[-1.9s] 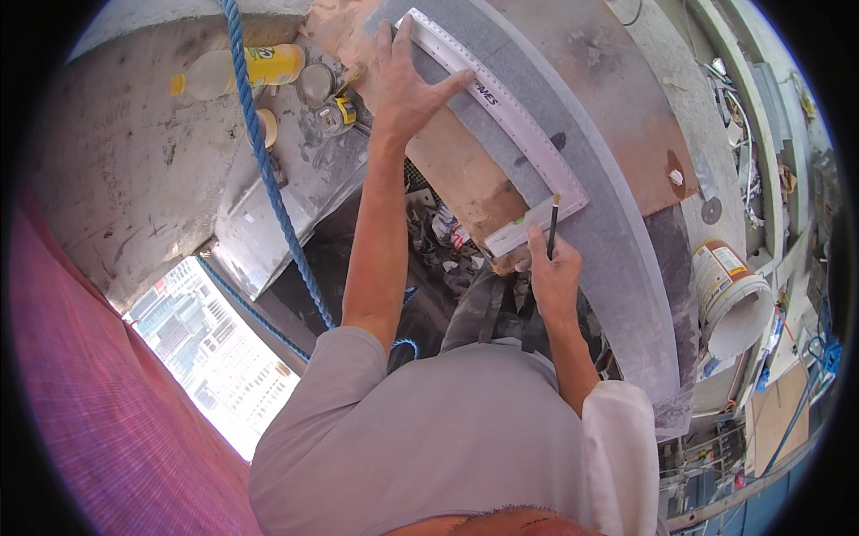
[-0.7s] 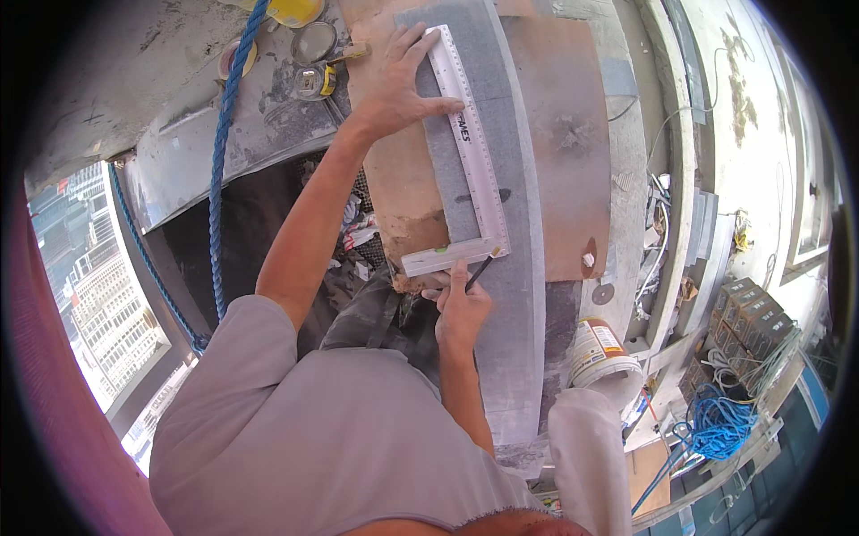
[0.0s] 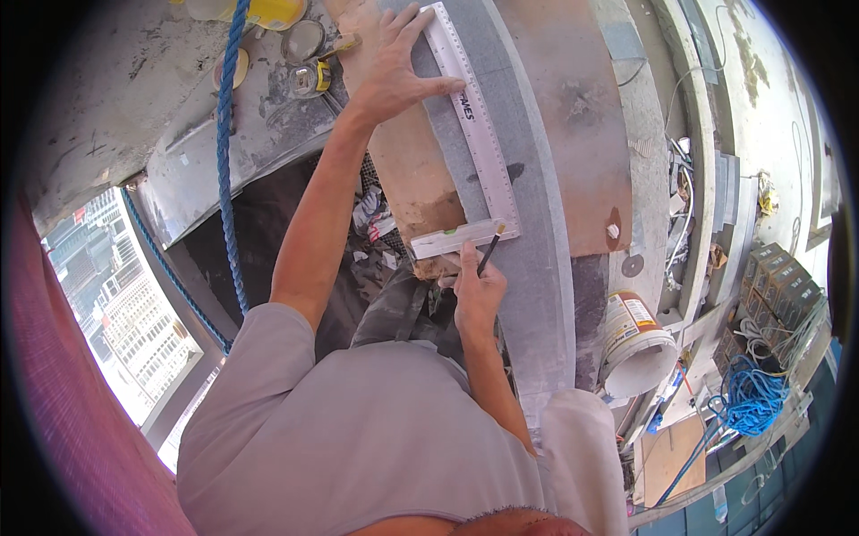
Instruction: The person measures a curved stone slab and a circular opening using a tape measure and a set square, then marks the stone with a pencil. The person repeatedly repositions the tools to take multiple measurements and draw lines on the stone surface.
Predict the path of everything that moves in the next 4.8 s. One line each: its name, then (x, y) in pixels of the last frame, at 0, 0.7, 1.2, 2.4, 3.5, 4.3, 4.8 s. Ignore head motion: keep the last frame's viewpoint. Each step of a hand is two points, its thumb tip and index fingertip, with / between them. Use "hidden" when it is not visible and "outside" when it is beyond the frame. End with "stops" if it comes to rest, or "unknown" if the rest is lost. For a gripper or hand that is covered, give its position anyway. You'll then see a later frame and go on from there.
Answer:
black pencil: (489, 253) (487, 254) (488, 255) (491, 254) (522, 71) (527, 100) (498, 51)
left hand: (460, 89)/(423, 12) (459, 90)/(426, 11) (461, 88)/(423, 10) (462, 88)/(424, 10) (464, 87)/(429, 8) (465, 86)/(430, 9) (468, 74)/(437, 8)
right hand: (470, 242)/(450, 248) (467, 243)/(450, 247) (470, 245)/(452, 247) (472, 245)/(454, 247) (494, 58)/(493, 45) (504, 96)/(500, 86) (480, 46)/(480, 38)

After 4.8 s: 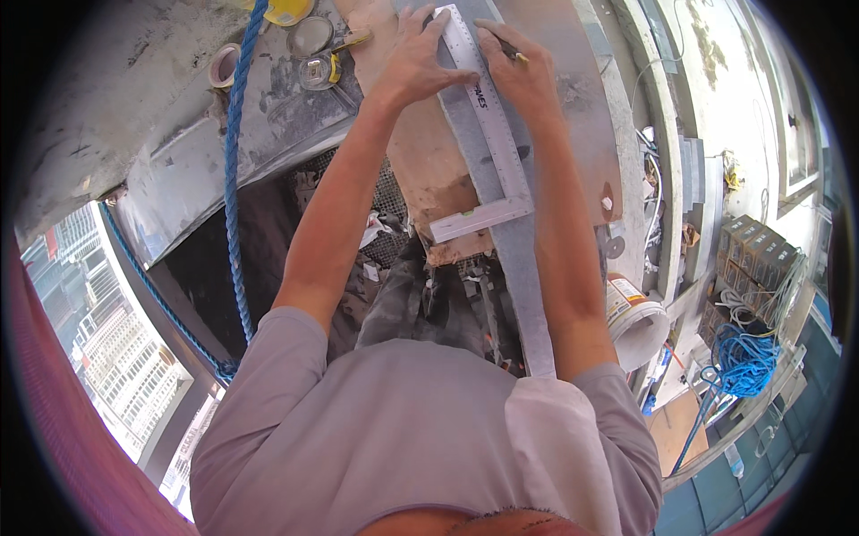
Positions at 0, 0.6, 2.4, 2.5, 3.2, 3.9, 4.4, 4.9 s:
black pencil: (506, 47) (516, 219) hidden hidden hidden hidden hidden (331, 325)
yellow tape measure: (319, 71) hidden (366, 308) (367, 311) (392, 313) (332, 300) (331, 310) (343, 323)
left hand: (470, 69)/(441, 10) (346, 82)/(330, 44) (357, 321)/(352, 316) (360, 324)/(355, 320) (333, 405)/(334, 405) (365, 365)/(364, 365) (383, 352)/(381, 353) (353, 372)/(353, 369)
right hand: (491, 41)/(489, 36) (500, 204)/(537, 189) (363, 326)/(353, 312) (365, 327)/(358, 314) (405, 278)/(410, 269) (333, 289)/(337, 283) (331, 313)/(333, 309) (338, 334)/(340, 331)

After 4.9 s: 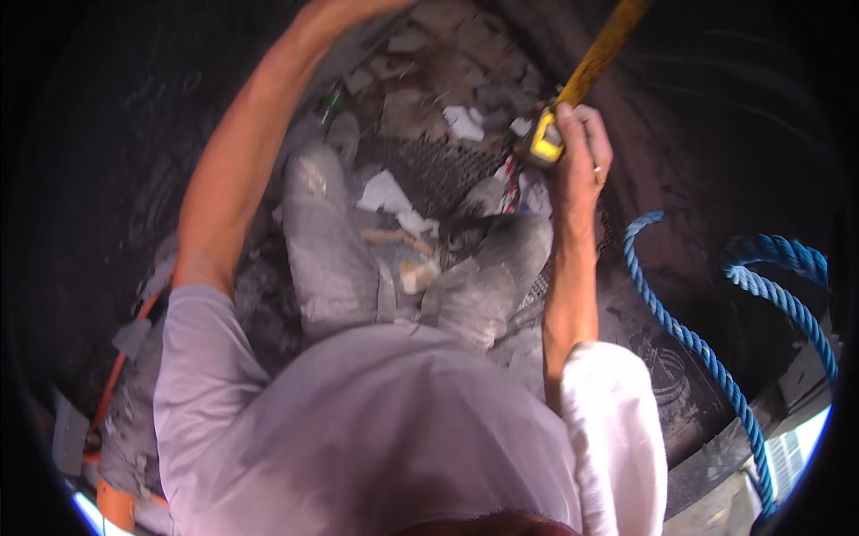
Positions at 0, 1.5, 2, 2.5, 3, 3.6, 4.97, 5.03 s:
black pencil: (596, 169) (675, 254) (663, 227) (726, 247) (747, 245) (748, 238) (739, 234) (739, 233)
yellow tape measure: (546, 139) (675, 210) (636, 154) (710, 150) (716, 137) (720, 131) (689, 102) (713, 136)
right hand: (567, 112)/(554, 114) (709, 210)/(698, 191) (699, 159)/(679, 132) (776, 192)/(767, 163) (794, 194)/(784, 162) (794, 187)/(784, 156) unknown

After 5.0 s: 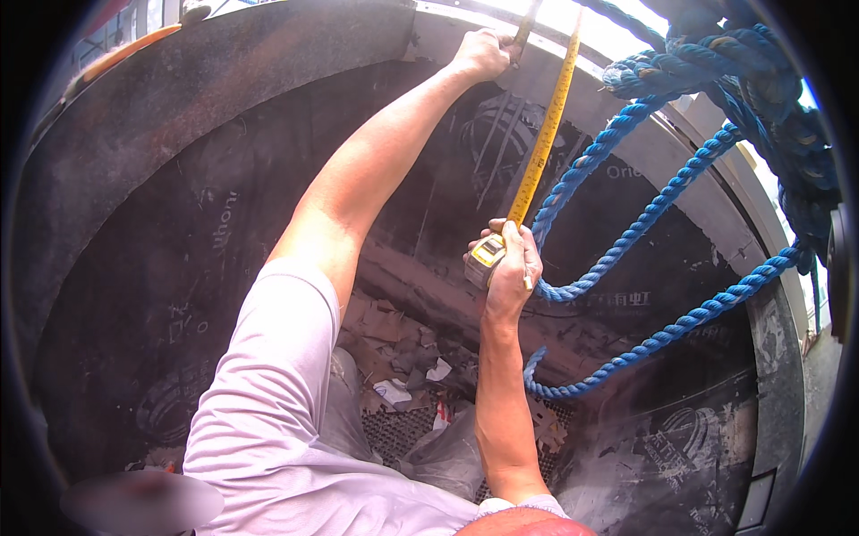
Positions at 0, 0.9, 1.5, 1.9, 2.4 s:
black pencil: (526, 277) (526, 273) (508, 349) hidden hidden
yellow tape measure: (486, 257) (487, 254) (479, 341) (475, 337) (405, 353)
left hand: (519, 51)/(514, 45) (519, 45)/(515, 42) (393, 163)/(399, 170) (288, 303)/(289, 303) outside/(278, 534)
right hand: (512, 223)/(496, 223) (512, 222)/(496, 220) (491, 309)/(478, 314) (478, 316)/(483, 328) (408, 361)/(395, 358)

